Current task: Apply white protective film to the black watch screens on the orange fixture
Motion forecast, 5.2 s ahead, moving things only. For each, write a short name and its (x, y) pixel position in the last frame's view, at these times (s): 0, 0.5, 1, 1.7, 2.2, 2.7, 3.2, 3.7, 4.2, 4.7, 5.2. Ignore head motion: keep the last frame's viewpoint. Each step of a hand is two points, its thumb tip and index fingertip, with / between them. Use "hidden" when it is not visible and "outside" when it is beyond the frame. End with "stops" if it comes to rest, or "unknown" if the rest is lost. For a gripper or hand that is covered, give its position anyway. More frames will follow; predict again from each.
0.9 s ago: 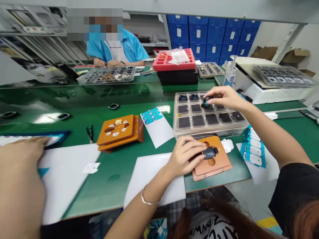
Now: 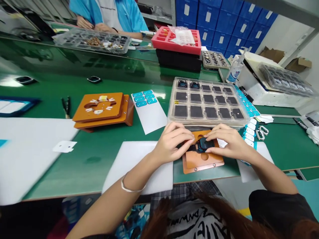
black watch case: (205, 143) (203, 146) (204, 146) (202, 140) (200, 135) (195, 145) (197, 147) (184, 134) (134, 77) (123, 88) (123, 88)
blue strip of white films: (250, 134) (250, 134) (250, 134) (250, 134) (250, 134) (250, 134) (250, 134) (250, 134) (250, 134) (250, 134) (266, 150)
white-backed protective film: hidden hidden hidden hidden (199, 135) (195, 144) (198, 147) (224, 141) (216, 144) (216, 145) hidden
white sheet with blue stickers: (149, 111) (149, 111) (149, 111) (149, 111) (149, 111) (149, 111) (149, 111) (149, 111) (149, 111) (151, 112) (162, 119)
left hand: (191, 140)/(194, 142) (191, 139)/(193, 141) (185, 134)/(187, 136) (173, 126)/(174, 130) (198, 161)/(193, 136) (198, 161)/(195, 136) (199, 158)/(203, 139) (187, 151)/(182, 128) (140, 77)/(132, 77) (155, 106)/(146, 104) (164, 128)/(154, 121)
right hand: (206, 151)/(204, 143) (202, 153)/(199, 145) (200, 166)/(192, 137) (187, 167)/(172, 141) (204, 141)/(199, 132) (200, 140)/(199, 141) (196, 143)/(200, 144) (226, 140)/(227, 142) (229, 142)/(221, 147) (241, 137)/(242, 130) (245, 144)/(244, 130)

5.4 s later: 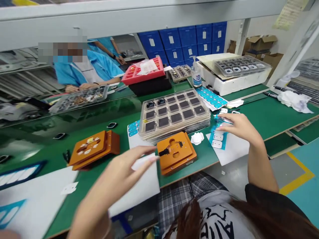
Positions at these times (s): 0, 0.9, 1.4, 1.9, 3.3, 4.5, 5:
black watch case: (161, 102) (161, 102) (161, 102) (161, 102) (161, 102) (176, 135) (185, 143)
blue strip of white films: (219, 131) (106, 191) (113, 184) (56, 174) (127, 170) (125, 161) (120, 160)
white-backed protective film: hidden (147, 172) (141, 165) (174, 147) (174, 149) (171, 148) (171, 148)
left hand: (156, 158)/(156, 148) (153, 179)/(157, 172) (146, 180)/(151, 177) (72, 168)/(70, 176) (133, 178)/(129, 170) (142, 167)/(139, 159) (147, 144)/(149, 145)
right hand: (217, 128)/(215, 118) (149, 188)/(140, 175) (149, 163)/(148, 167) (172, 146)/(170, 148) (173, 148)/(173, 149) (166, 131)/(168, 134) (182, 149)/(182, 141)

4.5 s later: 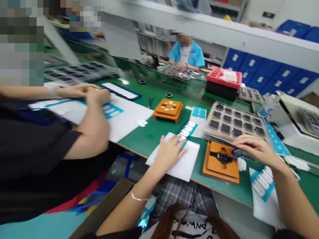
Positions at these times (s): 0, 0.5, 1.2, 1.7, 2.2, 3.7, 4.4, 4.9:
black watch case: (237, 153) (237, 162) (225, 154) (225, 155) hidden (219, 153) (210, 146) (199, 138)
white-backed protective film: (223, 158) (223, 158) hidden hidden hidden (219, 155) (246, 158) (239, 166)
left hand: (186, 149)/(186, 141) (213, 141)/(212, 142) (213, 146)/(217, 147) (214, 146)/(216, 148) (202, 133)/(205, 137) (217, 173)/(223, 146) (207, 154)/(214, 139) (199, 127)/(209, 133)
right hand: (238, 145)/(233, 146) (233, 168)/(236, 161) (223, 162)/(223, 156) (223, 162)/(221, 154) (205, 169)/(202, 145) (222, 154)/(221, 153) (247, 154)/(248, 157) (250, 169)/(242, 170)

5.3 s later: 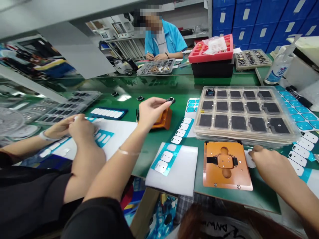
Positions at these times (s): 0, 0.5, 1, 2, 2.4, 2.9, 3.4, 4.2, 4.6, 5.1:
black watch case: (171, 100) (208, 140) (225, 157) (156, 99) stops
blue strip of white films: (173, 145) hidden hidden (173, 143) (173, 146) (194, 162) (189, 169) (178, 143) (176, 142) (176, 142)
white-backed protective film: (250, 158) hidden hidden (257, 161) hidden hidden hidden hidden hidden hidden
white-backed protective film: hidden hidden hidden hidden hidden (201, 172) (208, 179) (226, 160) (231, 165) (226, 166)
left hand: (172, 104)/(167, 103) (207, 154)/(207, 141) unknown
right hand: (268, 159)/(257, 166) (246, 155)/(238, 155) (245, 175)/(243, 178) (226, 186)/(218, 191) (224, 182)/(216, 185) (202, 192)/(195, 174) (213, 187)/(212, 171) (225, 155)/(222, 157) (224, 128)/(223, 130) (209, 100)/(208, 96)

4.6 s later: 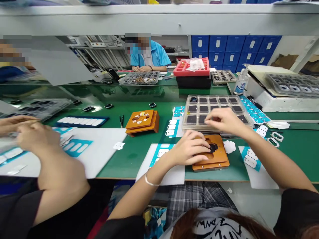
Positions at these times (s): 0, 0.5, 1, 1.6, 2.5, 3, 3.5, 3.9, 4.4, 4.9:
black watch case: (194, 100) (194, 99) (199, 132) (202, 138) (209, 145) (209, 147) (209, 147) (209, 147) (209, 147) (204, 139)
white-backed protective film: (212, 147) (208, 148) (205, 148) hidden hidden hidden hidden hidden hidden (204, 140)
left hand: (207, 158)/(209, 152) (200, 155)/(206, 152) (199, 141)/(196, 135) (205, 149)/(203, 149) (189, 132)/(193, 141) (189, 133)/(194, 142) (182, 135)/(187, 144) (173, 137)/(180, 146) (175, 136)/(182, 144) (203, 160)/(200, 137)
right hand: (205, 121)/(204, 124) (193, 104)/(192, 102) (198, 124)/(195, 127) (203, 145)/(203, 140) (210, 151)/(207, 143) (209, 153)/(207, 145) (207, 152)/(202, 133) (186, 167)/(176, 146) (203, 140)/(195, 137) (205, 145)/(208, 138)

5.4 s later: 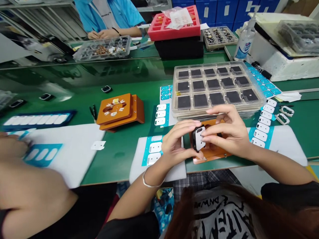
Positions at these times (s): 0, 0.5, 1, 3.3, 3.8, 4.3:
black watch case: (198, 139) (203, 145) (187, 132) (114, 75) stops
white-backed protective film: (200, 139) (204, 146) (234, 125) hidden hidden hidden
left hand: (205, 161)/(196, 128) (208, 165)/(207, 137) (182, 155)/(183, 122) unknown
right hand: (203, 136)/(201, 136) (201, 138)/(204, 142) (237, 122)/(239, 127) unknown

